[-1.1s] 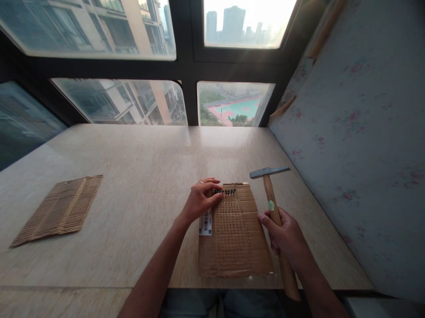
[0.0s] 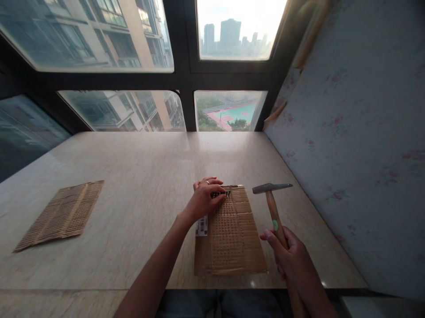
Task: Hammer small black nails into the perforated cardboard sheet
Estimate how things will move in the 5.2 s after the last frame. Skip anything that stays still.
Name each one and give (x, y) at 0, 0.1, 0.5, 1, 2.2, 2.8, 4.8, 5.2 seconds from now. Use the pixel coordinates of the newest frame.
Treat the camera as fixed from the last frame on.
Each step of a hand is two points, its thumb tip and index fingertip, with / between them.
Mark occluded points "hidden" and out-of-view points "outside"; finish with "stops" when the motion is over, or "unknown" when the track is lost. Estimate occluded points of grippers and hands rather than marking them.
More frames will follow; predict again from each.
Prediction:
wooden-handled hammer: (278, 230) (278, 230) (275, 230) (283, 234) (322, 261) (352, 249) hidden (307, 215)
perforated cardboard sheet with white label: (229, 232) (229, 232) (229, 232) (229, 231) (247, 230) (300, 234) (290, 223) (290, 225)
left hand: (224, 196)/(225, 194) (224, 196)/(226, 195) (224, 196)/(227, 194) (199, 210)/(198, 200) (224, 246)/(217, 230) (281, 240)/(271, 228) (266, 236)/(271, 235) (265, 283)/(273, 285)
right hand: (265, 231)/(265, 237) (265, 231)/(265, 237) (263, 230)/(264, 238) (271, 236)/(273, 248) (298, 255)/(308, 258) (348, 264)/(349, 265) unknown

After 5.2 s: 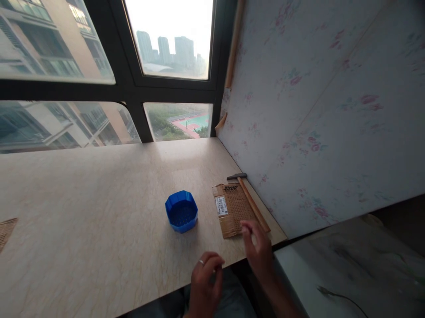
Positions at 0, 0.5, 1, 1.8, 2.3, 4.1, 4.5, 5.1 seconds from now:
perforated cardboard sheet with white label: (234, 209) (234, 209) (234, 209) (234, 209) (234, 209) outside outside outside
left hand: (219, 266)/(225, 266) (211, 300)/(209, 316) (208, 300)/(208, 315) (208, 298)/(209, 314) (209, 282)/(212, 280) outside outside outside
right hand: (243, 231)/(238, 230) (210, 287)/(205, 290) (210, 286)/(205, 289) (209, 286)/(205, 291) (221, 274)/(215, 275) unknown

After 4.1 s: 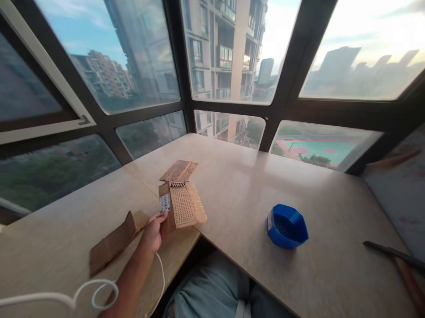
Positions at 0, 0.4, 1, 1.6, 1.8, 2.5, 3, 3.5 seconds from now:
perforated cardboard sheet with white label: (182, 206) (172, 215) (178, 215) (178, 218) stops
left hand: (171, 212)/(172, 209) (156, 220)/(153, 216) (178, 224)/(170, 213) (186, 216)/(183, 205) stops

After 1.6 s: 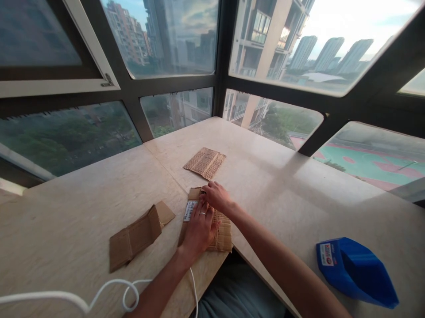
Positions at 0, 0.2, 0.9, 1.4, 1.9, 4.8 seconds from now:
a few small black nails: (203, 192) (199, 195) (201, 195) (200, 194) (191, 191) (175, 207)
right hand: (201, 196)/(203, 194) (198, 196)/(201, 196) (201, 196)/(202, 193) (204, 192)/(199, 195) (195, 190)/(189, 192) unknown

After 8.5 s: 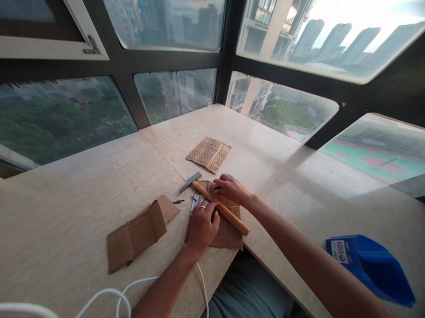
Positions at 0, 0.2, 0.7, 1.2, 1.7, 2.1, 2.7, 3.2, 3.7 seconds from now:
bunch of small black nails: (216, 189) (216, 188) (218, 185) (221, 185) (227, 184) (224, 186) (220, 181) (185, 198) (187, 201)
left hand: (214, 211)/(219, 204) (214, 211)/(218, 204) (214, 212)/(220, 202) (216, 213)/(221, 202) (216, 213)/(221, 202) (216, 213)/(221, 202) (216, 213)/(221, 202) (215, 214)/(218, 220) (217, 213)/(222, 211)
right hand: (214, 191)/(213, 186) (217, 190)/(216, 194) (217, 184)/(214, 187) (221, 183)/(216, 183) (227, 182)/(224, 184) (219, 185)/(222, 187) (223, 179)/(217, 182) (190, 196)/(183, 198) (215, 201)/(215, 200)

